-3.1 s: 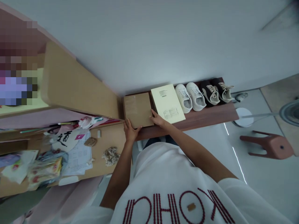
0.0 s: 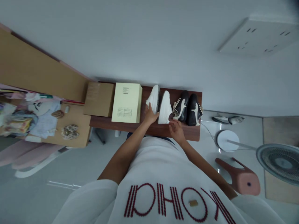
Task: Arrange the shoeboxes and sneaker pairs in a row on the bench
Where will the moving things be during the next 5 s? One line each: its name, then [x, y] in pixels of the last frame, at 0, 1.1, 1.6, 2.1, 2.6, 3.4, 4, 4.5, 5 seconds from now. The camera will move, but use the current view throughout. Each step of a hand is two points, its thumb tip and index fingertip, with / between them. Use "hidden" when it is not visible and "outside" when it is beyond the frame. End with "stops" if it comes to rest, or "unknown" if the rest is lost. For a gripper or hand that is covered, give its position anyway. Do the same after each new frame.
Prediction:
brown cardboard shoebox: [100, 100] [100, 100] [100, 100] [100, 100] [101, 100] [104, 100] [102, 101] [92, 95] [85, 97]
left hand: [158, 114]/[150, 104] [86, 116]/[82, 110] [88, 114]/[85, 108] [82, 104]/[89, 105] unknown
right hand: [170, 126]/[169, 124] [117, 120]/[123, 109] [119, 124]/[124, 114] [98, 119]/[110, 110] [103, 107]/[119, 104] [110, 106]/[121, 102] [104, 106]/[114, 105] [90, 106]/[108, 102] [74, 110]/[95, 102]

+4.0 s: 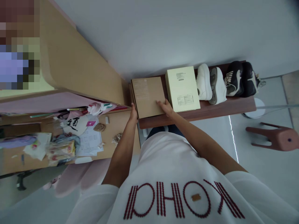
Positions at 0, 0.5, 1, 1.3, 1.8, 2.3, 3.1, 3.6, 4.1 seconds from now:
brown cardboard shoebox: [148, 97] [143, 92] [142, 94] [143, 95] [150, 94] [147, 93] [147, 93] stops
left hand: [132, 102]/[140, 103] [135, 105]/[140, 104] [140, 107]/[141, 103] [142, 107]/[141, 103] [138, 104]/[143, 104] [134, 108]/[135, 106] [137, 105]/[132, 102] [136, 104]/[133, 102] [135, 102]/[131, 100]
right hand: [157, 100]/[160, 98] [152, 102]/[156, 96] [145, 109]/[149, 99] [145, 108]/[150, 99] [154, 106]/[159, 95] [162, 104]/[162, 98] [156, 104]/[158, 98] unknown

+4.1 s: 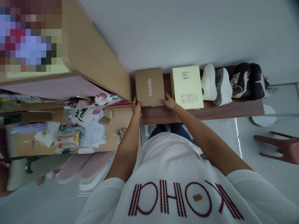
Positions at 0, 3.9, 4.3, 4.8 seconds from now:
pale yellow shoebox: [187, 88] [182, 87] [181, 88] [178, 87]
left hand: [139, 98]/[135, 96] [178, 100]/[170, 97] [174, 99]/[167, 95] [172, 99]/[164, 95]

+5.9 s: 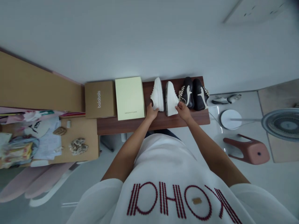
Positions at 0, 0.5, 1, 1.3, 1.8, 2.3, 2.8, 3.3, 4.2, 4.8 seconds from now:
white sneaker: [157, 95] [158, 95] [156, 95] [153, 93] [151, 94] stops
white sneaker: [171, 99] [171, 99] [171, 97] [168, 93] [166, 93] stops
black sneaker with cream stripe: [200, 95] [200, 95] [200, 95] [200, 95] [200, 95] [200, 95] [200, 95] [199, 93] [197, 89] [196, 89]
left hand: [158, 109]/[152, 103] [160, 109]/[157, 106] [162, 108]/[159, 104] [161, 106]/[159, 106] [157, 107]/[156, 107] [157, 108]/[156, 108] [166, 102]/[164, 98] [185, 110]/[184, 107] [188, 106]/[189, 104] [187, 103]/[188, 103]
right hand: [174, 106]/[177, 103] [170, 115]/[174, 114] [170, 112]/[171, 110] [167, 110]/[167, 108] [165, 108]/[165, 108] [165, 108]/[164, 108] [176, 103]/[176, 103] unknown

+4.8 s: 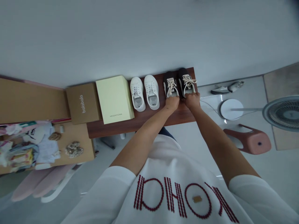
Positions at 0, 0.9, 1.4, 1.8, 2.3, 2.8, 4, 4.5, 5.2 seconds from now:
brown cardboard shoebox: [84, 103] [84, 103] [84, 103] [84, 103] [75, 104] [78, 106] [83, 103] stops
pale yellow shoebox: [114, 100] [114, 100] [114, 100] [114, 100] [114, 100] [114, 100] [117, 100] [103, 103] [114, 101]
left hand: [176, 100]/[177, 100] [159, 102]/[157, 96] [114, 136]/[113, 132] [75, 125]/[78, 124] [57, 122]/[64, 115] [93, 126]/[91, 116] [104, 113]/[116, 110] [114, 135]/[111, 119] [126, 121]/[128, 111]
right hand: [184, 99]/[185, 99] [173, 92]/[175, 92] [135, 120]/[137, 120] [99, 127]/[101, 121] [92, 114]/[100, 111] [83, 110]/[96, 106] [129, 110]/[132, 109] unknown

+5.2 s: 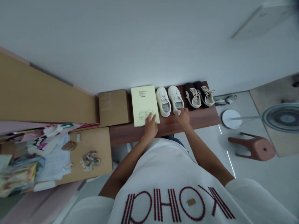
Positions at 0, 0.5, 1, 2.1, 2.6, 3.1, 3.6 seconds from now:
white sneaker: [163, 101] [171, 98] [166, 102] [167, 102] [167, 102] [175, 101] [175, 103]
white sneaker: [176, 100] [184, 98] [181, 104] [180, 105] [181, 104] [187, 107] [189, 107]
left hand: [156, 124]/[158, 115] [172, 109]/[171, 107] [168, 115]/[164, 111] unknown
right hand: [173, 113]/[175, 110] [187, 107]/[187, 111] [186, 114]/[185, 116] [212, 104]/[210, 104] [190, 115]/[189, 116] [194, 115]/[193, 117] unknown

